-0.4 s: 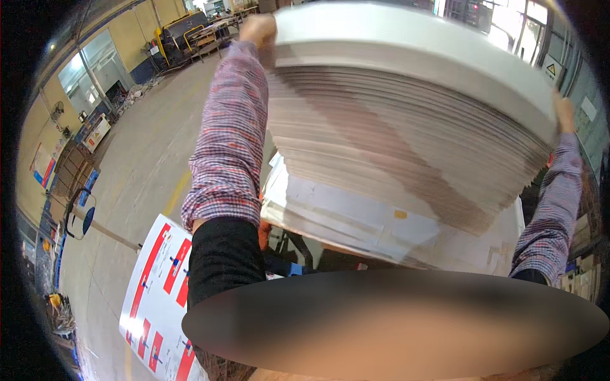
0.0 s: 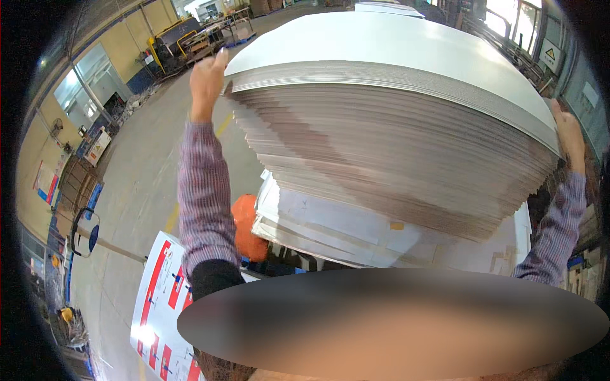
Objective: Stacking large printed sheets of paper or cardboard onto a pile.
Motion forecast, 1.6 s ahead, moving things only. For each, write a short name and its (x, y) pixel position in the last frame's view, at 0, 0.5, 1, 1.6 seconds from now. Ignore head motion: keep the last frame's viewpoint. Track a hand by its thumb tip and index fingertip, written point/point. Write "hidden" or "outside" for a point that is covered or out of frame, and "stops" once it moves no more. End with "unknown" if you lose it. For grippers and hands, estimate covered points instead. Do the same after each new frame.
left hand: (232, 54)/(225, 64) (221, 57)/(224, 66) (225, 61)/(227, 65) (236, 312)/(243, 318)
right hand: (548, 110)/(558, 124) (569, 126)/(564, 126) (563, 125)/(560, 119) (428, 219)/(423, 222)

